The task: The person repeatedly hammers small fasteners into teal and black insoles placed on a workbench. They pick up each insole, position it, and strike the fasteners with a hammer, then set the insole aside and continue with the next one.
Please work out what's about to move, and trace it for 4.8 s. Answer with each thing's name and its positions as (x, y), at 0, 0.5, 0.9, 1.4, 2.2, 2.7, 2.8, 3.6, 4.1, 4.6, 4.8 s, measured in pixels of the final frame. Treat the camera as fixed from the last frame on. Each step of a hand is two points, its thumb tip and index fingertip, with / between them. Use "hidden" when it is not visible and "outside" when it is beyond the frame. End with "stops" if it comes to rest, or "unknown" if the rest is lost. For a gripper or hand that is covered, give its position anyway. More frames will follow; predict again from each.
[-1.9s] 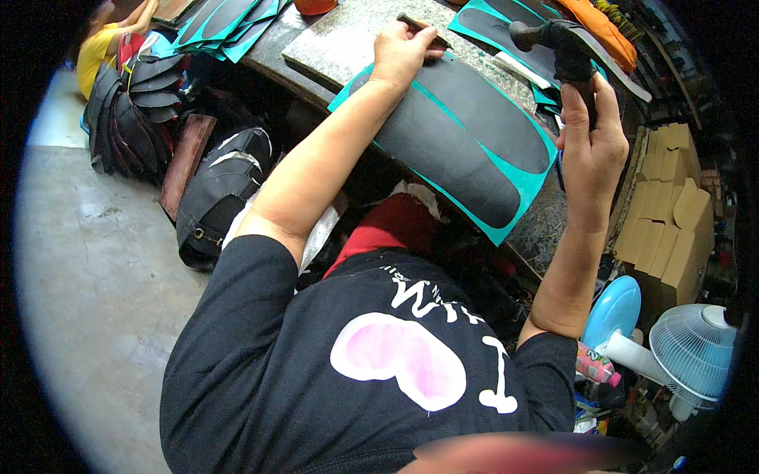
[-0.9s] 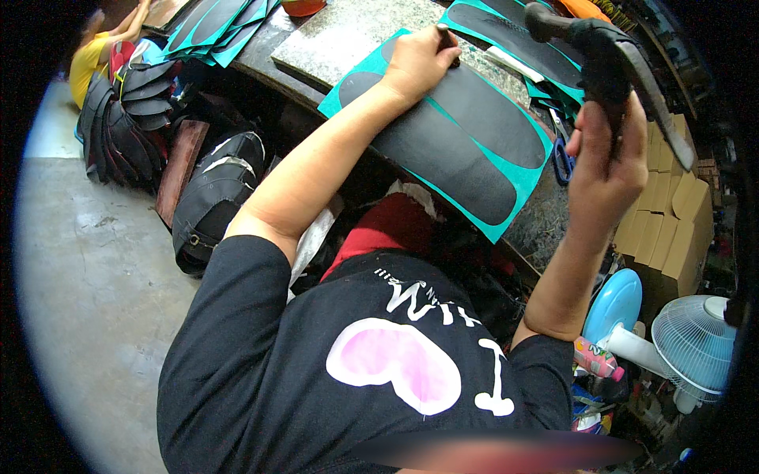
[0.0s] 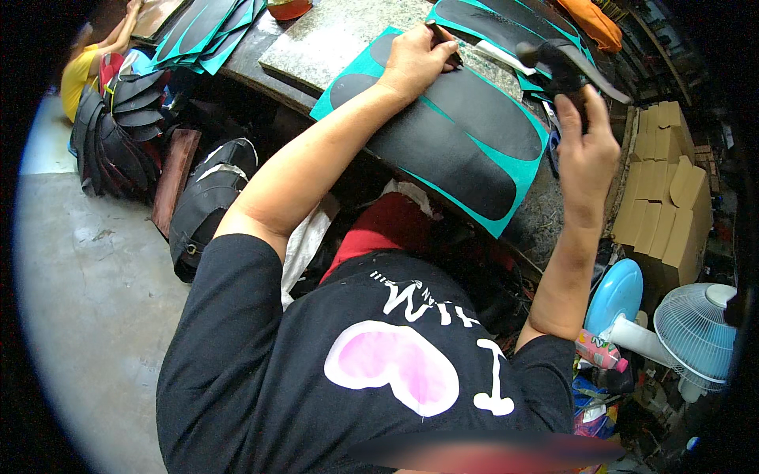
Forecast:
claw hammer with black wrapped neck: (566, 75) (573, 84) (549, 101) (545, 110) (545, 111) (547, 110) (546, 111) (551, 54) (535, 65) (533, 65) (586, 47)
small dark metal punch: (444, 44) (451, 47) (464, 51) (423, 34) (405, 26) (429, 35) (438, 37) (420, 34) (419, 33) (426, 36) (439, 39)
left hand: (456, 46)/(453, 45) (466, 50)/(461, 47) (472, 51)/(466, 48) (434, 32)/(429, 31) (424, 28)/(419, 28) (443, 40)/(438, 35) (450, 44)/(445, 39) (431, 35)/(424, 34) (433, 32)/(429, 32) (445, 37)/(439, 35) (450, 43)/(443, 38)
right hand: (561, 100)/(575, 87) (566, 110)/(582, 98) (545, 114)/(559, 106) (544, 125)/(558, 115) (545, 126)/(560, 116) (546, 127)/(561, 118) (547, 126)/(561, 118) (553, 82)/(563, 63) (532, 85)/(545, 74) (530, 84)/(544, 72) (572, 88)/(589, 72)

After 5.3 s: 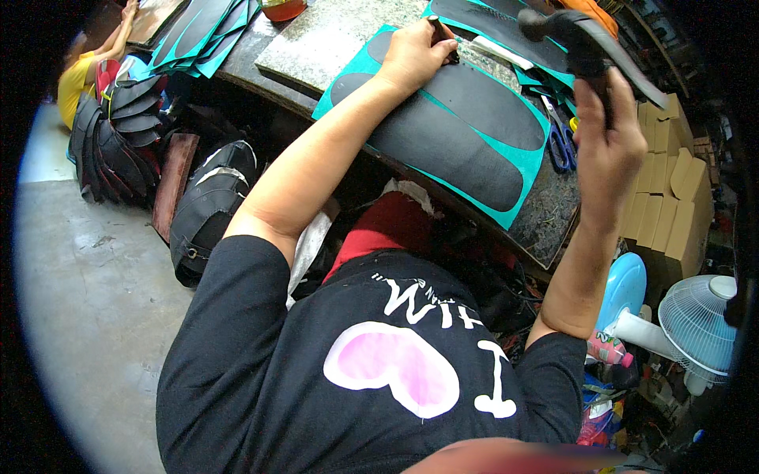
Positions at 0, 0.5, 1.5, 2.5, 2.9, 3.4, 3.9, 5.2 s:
claw hammer with black wrapped neck: (586, 55) (591, 59) (595, 38) (568, 40) (567, 47) (540, 77) (555, 37) (587, 44)
small dark metal punch: (444, 39) (453, 41) (427, 29) (442, 36) (444, 38) (408, 14) (451, 34) (443, 37)
left hand: (456, 42)/(449, 36) (464, 44)/(459, 42) (436, 35)/(431, 29) (455, 42)/(446, 36) (457, 40)/(450, 37) (422, 17)/(418, 21) (454, 46)/(443, 39) (456, 42)/(448, 36)
right hand: (571, 92)/(585, 74) (581, 94)/(593, 79) (565, 70)/(577, 46) (549, 74)/(562, 57) (560, 80)/(573, 65) (538, 93)/(554, 82) (528, 61)/(542, 45) (570, 82)/(580, 65)

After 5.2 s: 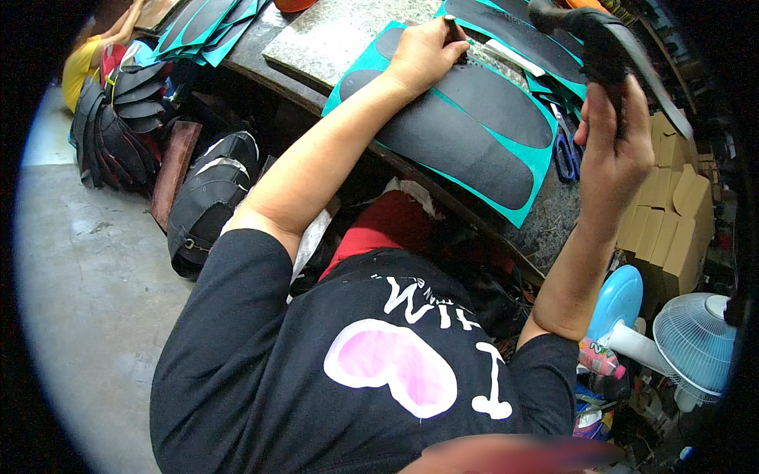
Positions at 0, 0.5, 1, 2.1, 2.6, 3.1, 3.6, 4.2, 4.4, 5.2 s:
claw hammer with black wrapped neck: (604, 57) (536, 80) (526, 63) (618, 54) (556, 133) (561, 108) (545, 83) (550, 83) (593, 75) (559, 96)
small dark metal punch: (455, 38) (427, 29) (472, 44) (452, 35) outside outside (419, 36) (431, 39) (445, 43) (443, 46)
teal sheet with black insoles: (447, 113) (445, 111) (447, 112) (451, 111) (439, 107) (456, 72) (440, 66) stops
left hand: (468, 44)/(461, 38) (444, 26)/(436, 26) (471, 52)/(463, 42) (463, 41)/(453, 33) outside outside (434, 38)/(429, 36) (446, 39)/(439, 37) (456, 49)/(448, 39) (459, 48)/(453, 45)
right hand: (583, 94)/(595, 78) (537, 99)/(549, 87) (535, 79)/(553, 68) (577, 84)/(594, 67) (556, 147)/(555, 144) (561, 126)/(553, 121) (546, 100)/(554, 90) (547, 103)/(563, 90) (563, 106)/(583, 90) (552, 115)/(567, 107)

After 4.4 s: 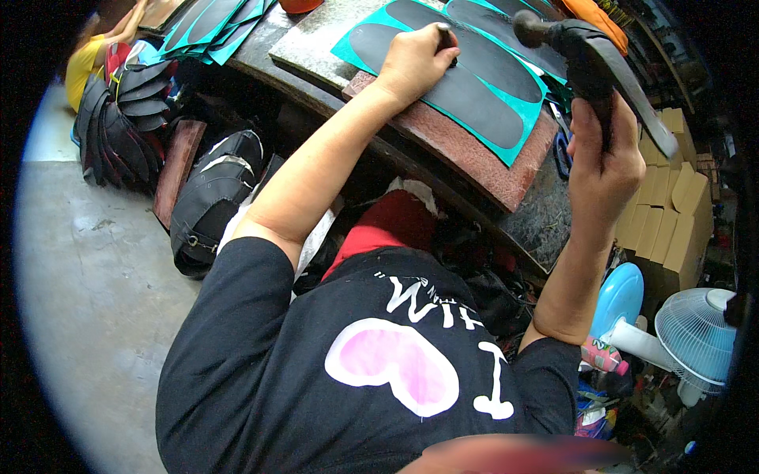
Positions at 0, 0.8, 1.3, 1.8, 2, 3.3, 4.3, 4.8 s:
claw hammer with black wrapped neck: (589, 71) (558, 93) (563, 96) (570, 100) (619, 108) (602, 72) (590, 95) (587, 99)
small dark metal punch: (447, 44) (445, 47) (453, 50) (463, 56) (474, 63) (445, 44) (461, 54) (468, 62)
left hand: (457, 49)/(450, 40) (461, 48)/(455, 46) (473, 57)/(467, 51) (479, 61)/(473, 55) (484, 69)/(478, 62) (457, 49)/(451, 44) (472, 60)/(465, 53) (479, 66)/(472, 58)
right hand: (562, 102)/(580, 86) (551, 111)/(565, 103) (556, 115)/(570, 106) (565, 120)/(580, 112) (607, 138)/(618, 120) (576, 104)/(593, 92) (580, 127)/(594, 112) (577, 129)/(592, 112)

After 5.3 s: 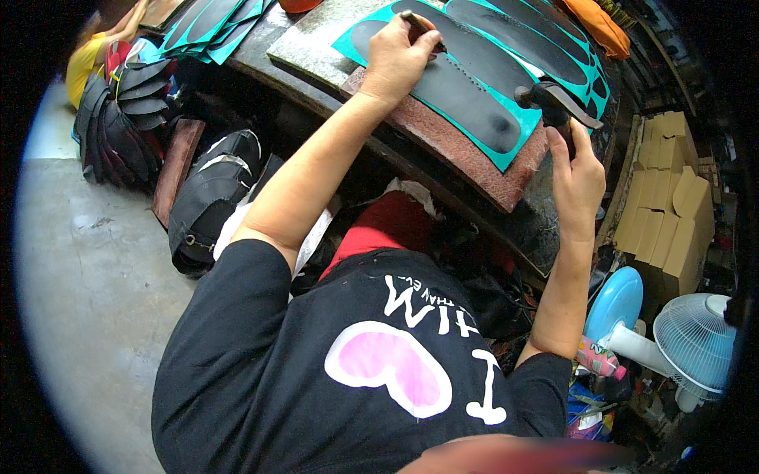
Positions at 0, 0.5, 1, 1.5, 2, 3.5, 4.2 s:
claw hammer with black wrapped neck: (555, 111) (559, 78) (584, 93) (585, 104) (591, 97) (529, 88) (552, 100)
small dark metal punch: (423, 32) (464, 54) (467, 56) (468, 58) (466, 60) (472, 61) (466, 55)
left hand: (441, 36)/(436, 36) (466, 61)/(458, 51) (472, 65)/(466, 55) (476, 68)/(471, 58) (479, 70)/(471, 60) (474, 69)/(467, 55) (473, 59)/(466, 57)
right hand: (550, 128)/(564, 118) (548, 103)/(563, 91) (557, 117)/(575, 101) (556, 124)/(575, 105) (569, 125)/(585, 106) (530, 105)/(550, 91) (545, 116)/(559, 107)

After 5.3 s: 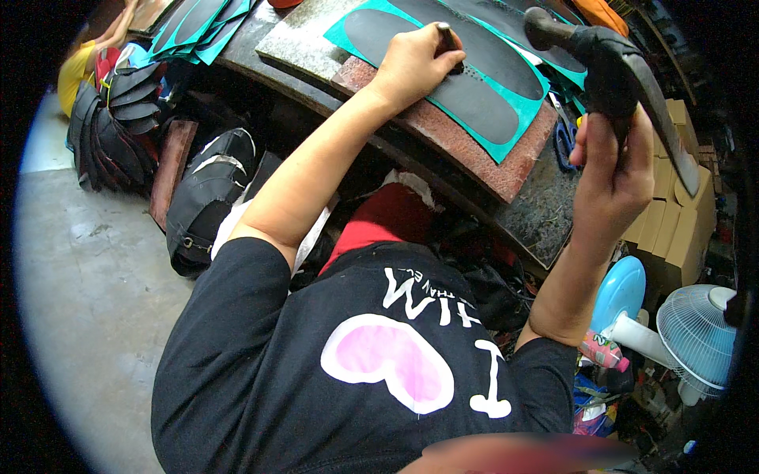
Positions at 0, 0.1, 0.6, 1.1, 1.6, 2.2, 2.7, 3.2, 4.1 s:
claw hammer with black wrapped neck: (610, 85) (529, 82) (561, 73) (551, 109) (568, 142) (529, 141) (529, 136) (528, 132) (580, 139)
small dark metal punch: (449, 46) (472, 59) (438, 42) (406, 18) outside outside (190, 3) (172, 5) (306, 68)
teal sheet with black insoles: (445, 62) (444, 62) (442, 60) (444, 60) (508, 17) outside stops
teal sheet with black insoles: (197, 21) (197, 21) (197, 21) (197, 21) (197, 21) (197, 21) (193, 6) (195, 9) outside
left hand: (462, 54)/(454, 44) (473, 64)/(468, 49) (449, 46)/(442, 42) (419, 18)/(416, 20) outside outside (203, 8)/(188, 6) (181, 1)/(168, 11) (313, 55)/(313, 53)
right hand: (586, 115)/(599, 99) (535, 103)/(554, 85) (558, 101)/(571, 88) (548, 128)/(558, 121) (565, 157)/(567, 146) (529, 158)/(541, 153) (529, 155)/(542, 146) (529, 148)/(541, 138) (586, 150)/(563, 150)

